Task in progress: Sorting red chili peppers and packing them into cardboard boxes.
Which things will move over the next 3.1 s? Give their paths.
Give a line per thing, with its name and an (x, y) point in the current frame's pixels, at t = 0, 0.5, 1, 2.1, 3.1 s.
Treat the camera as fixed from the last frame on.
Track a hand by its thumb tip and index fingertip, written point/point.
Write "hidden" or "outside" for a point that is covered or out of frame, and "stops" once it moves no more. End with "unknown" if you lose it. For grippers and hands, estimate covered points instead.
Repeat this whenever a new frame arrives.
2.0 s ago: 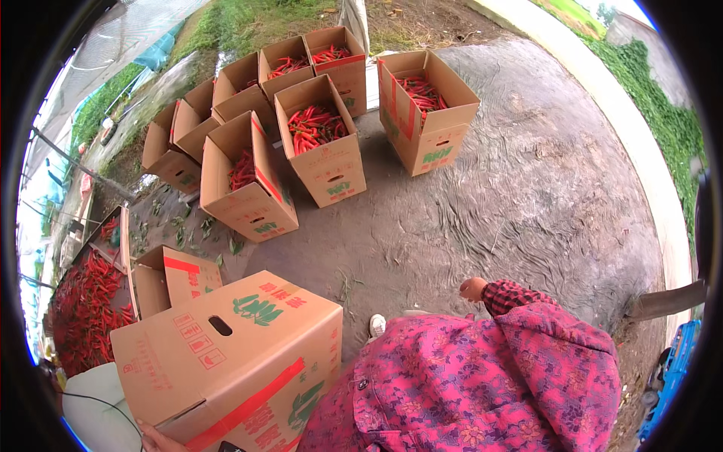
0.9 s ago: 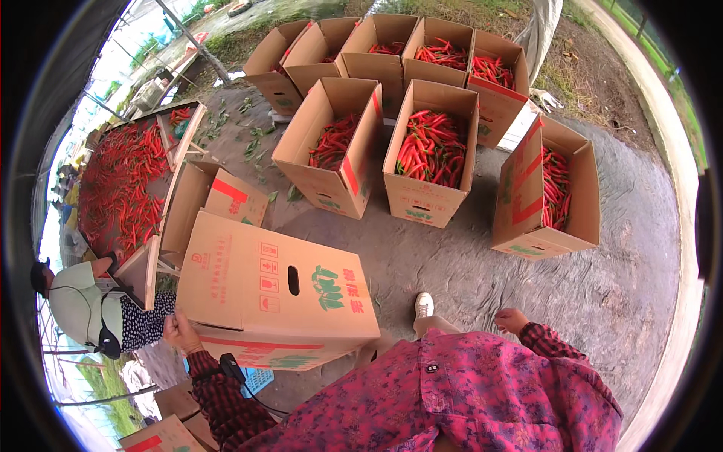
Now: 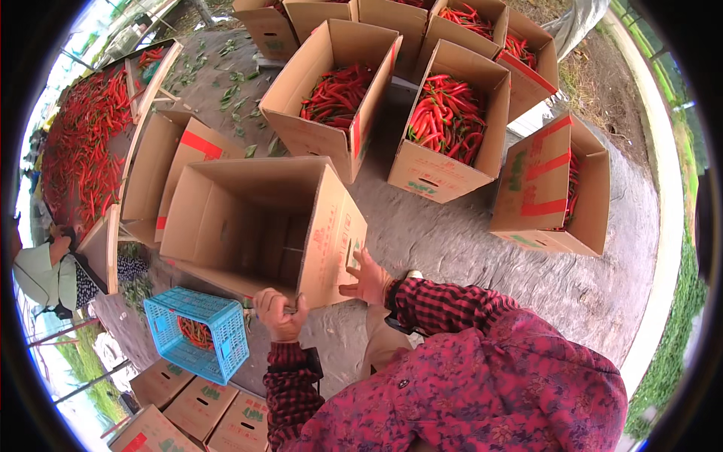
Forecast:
open cardboard box with red tape: (262, 232) (274, 284) (333, 216) stops
left hand: (302, 297)/(288, 304) (355, 296)/(345, 280) (311, 213)/(316, 229) (440, 159)/(435, 174) (425, 130)/(414, 143)
right hand: (363, 249)/(352, 259) (391, 260)/(378, 274) (508, 250)/(503, 257) (515, 151)/(509, 157) (445, 91)/(451, 79)

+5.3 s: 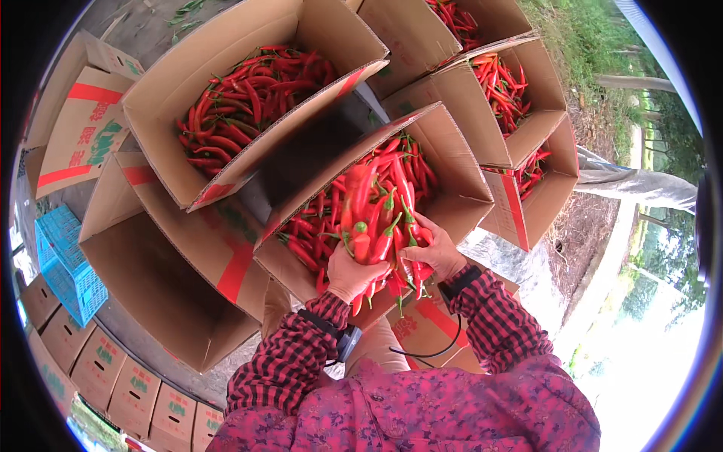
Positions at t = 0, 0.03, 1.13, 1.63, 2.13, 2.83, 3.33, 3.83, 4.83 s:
bunch of red chili peppers: (378, 226) (380, 228) (188, 349) (173, 287) hidden hidden hidden hidden hidden
left hand: (385, 263)/(371, 250) (388, 266)/(369, 248) (235, 402)/(206, 364) (176, 311)/(167, 297) (240, 292)/(236, 284) (342, 235)/(318, 243) (338, 240)/(311, 241) (337, 229)/(302, 231) (318, 206)/(325, 207)
right hand: (400, 253)/(406, 217) (404, 256)/(408, 218) (235, 399)/(215, 323) (170, 331)/(168, 288) (326, 315)/(317, 306) (401, 161)/(421, 154) (398, 163)/(418, 152) (397, 152)/(411, 145) (376, 158)/(383, 169)

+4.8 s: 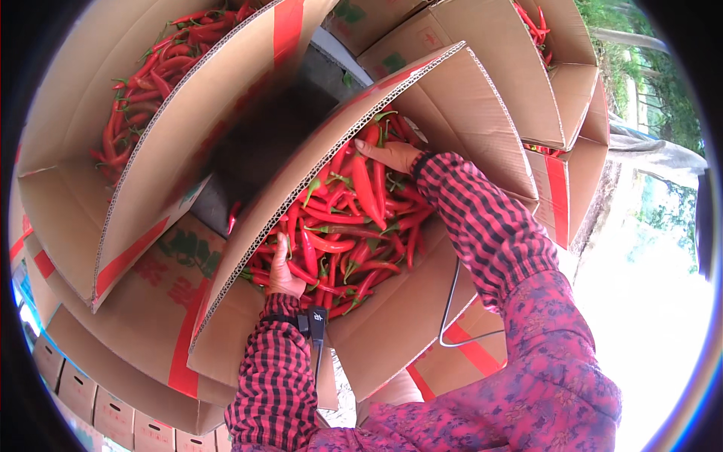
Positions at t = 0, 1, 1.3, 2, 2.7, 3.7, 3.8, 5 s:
bunch of red chili peppers: (333, 209) (324, 233) (324, 233) (328, 325) outside hidden hidden hidden
left hand: (283, 233)/(296, 227) (284, 246)/(303, 233) (283, 238)/(304, 228) (337, 330)/(355, 296) outside (111, 380)/(106, 368) (113, 386)/(106, 375) (225, 233)/(223, 217)
right hand: (359, 148)/(371, 158) (342, 242)/(337, 204) (337, 240)/(339, 191) (384, 345)/(353, 273) outside outside/(185, 429) outside/(203, 435) (415, 309)/(436, 282)

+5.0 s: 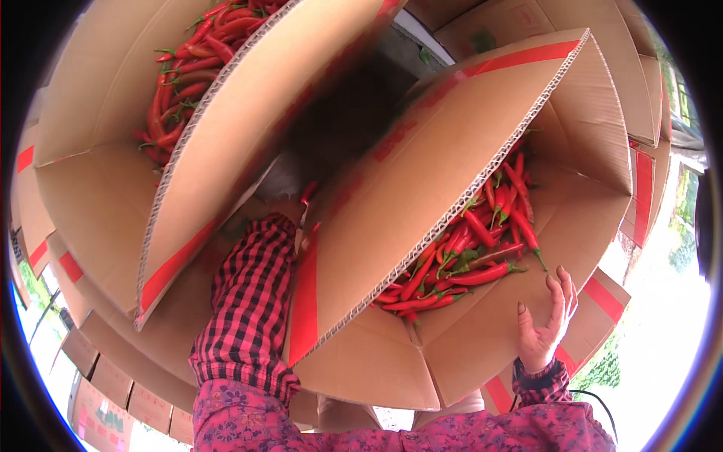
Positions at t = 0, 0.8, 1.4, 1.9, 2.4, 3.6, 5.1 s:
single red chili pepper: (307, 195) (307, 195) (300, 181) (286, 208) (425, 356) hidden hidden
bunch of red chili peppers: hidden hidden hidden hidden hidden (450, 241) (554, 379)
yellow-green chili pepper: hidden hidden hidden hidden hidden (459, 261) (526, 198)
left hand: (301, 216)/(299, 198) (309, 195)/(311, 191) (295, 193)/(300, 191) (287, 222)/(284, 217) (466, 363)/(461, 355) (426, 219)/(423, 231) (565, 350)/(570, 306)
right hand: (526, 306)/(553, 279) (522, 298)/(548, 273) (514, 300)/(537, 275) (532, 321)/(548, 287) (498, 164)/(510, 164) (472, 193)/(460, 207) (603, 332)/(570, 318)

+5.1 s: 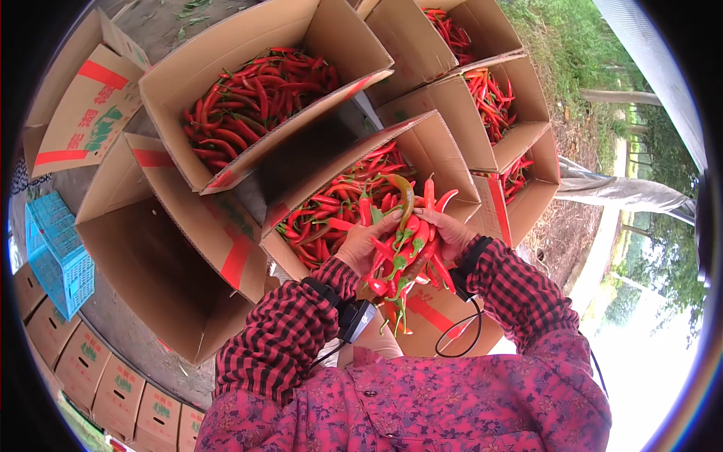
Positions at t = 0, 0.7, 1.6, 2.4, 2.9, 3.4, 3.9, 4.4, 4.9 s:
bunch of red chili peppers: (404, 249) (164, 332) hidden hidden hidden hidden hidden hidden hidden
yellow-green chili pepper: (403, 198) (271, 44) stops
bunch of red chili peppers: hidden hidden hidden (332, 233) (336, 229) (335, 227) (342, 216) (378, 222) (386, 255)
left hand: (393, 211)/(404, 212) (140, 328)/(150, 284) (242, 280)/(244, 271) (309, 239)/(308, 255) (313, 230)/(322, 240) (314, 227)/(326, 232) (334, 221)/(344, 230) (372, 227)/(382, 231) (379, 262)/(382, 257)
right hand: (416, 209)/(401, 211) (144, 321)/(140, 294) (342, 297)/(338, 297) (347, 211)/(382, 207) (356, 206)/(358, 210) (340, 214)/(339, 212) (350, 223)/(346, 218) (395, 230)/(389, 221) (412, 268)/(406, 248)

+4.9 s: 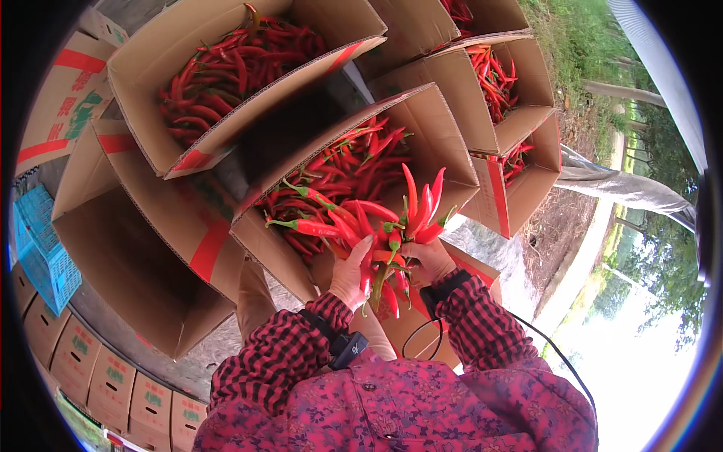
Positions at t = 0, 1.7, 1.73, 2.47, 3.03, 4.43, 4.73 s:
small handful of red, orange and green chilies: hidden hidden hidden (369, 128) hidden (342, 192) (147, 270)
left hand: (366, 239)/(369, 234) (209, 279)/(211, 273) (231, 277)/(233, 269) (370, 147)/(353, 114) (385, 200)/(387, 180) (347, 220)/(338, 185) (193, 287)/(149, 240)
right hand: (400, 247)/(394, 225) (321, 262)/(320, 240) (345, 254)/(345, 232) (428, 295)/(432, 280) (439, 304)/(445, 294) (426, 300)/(427, 288) (373, 262)/(368, 248)

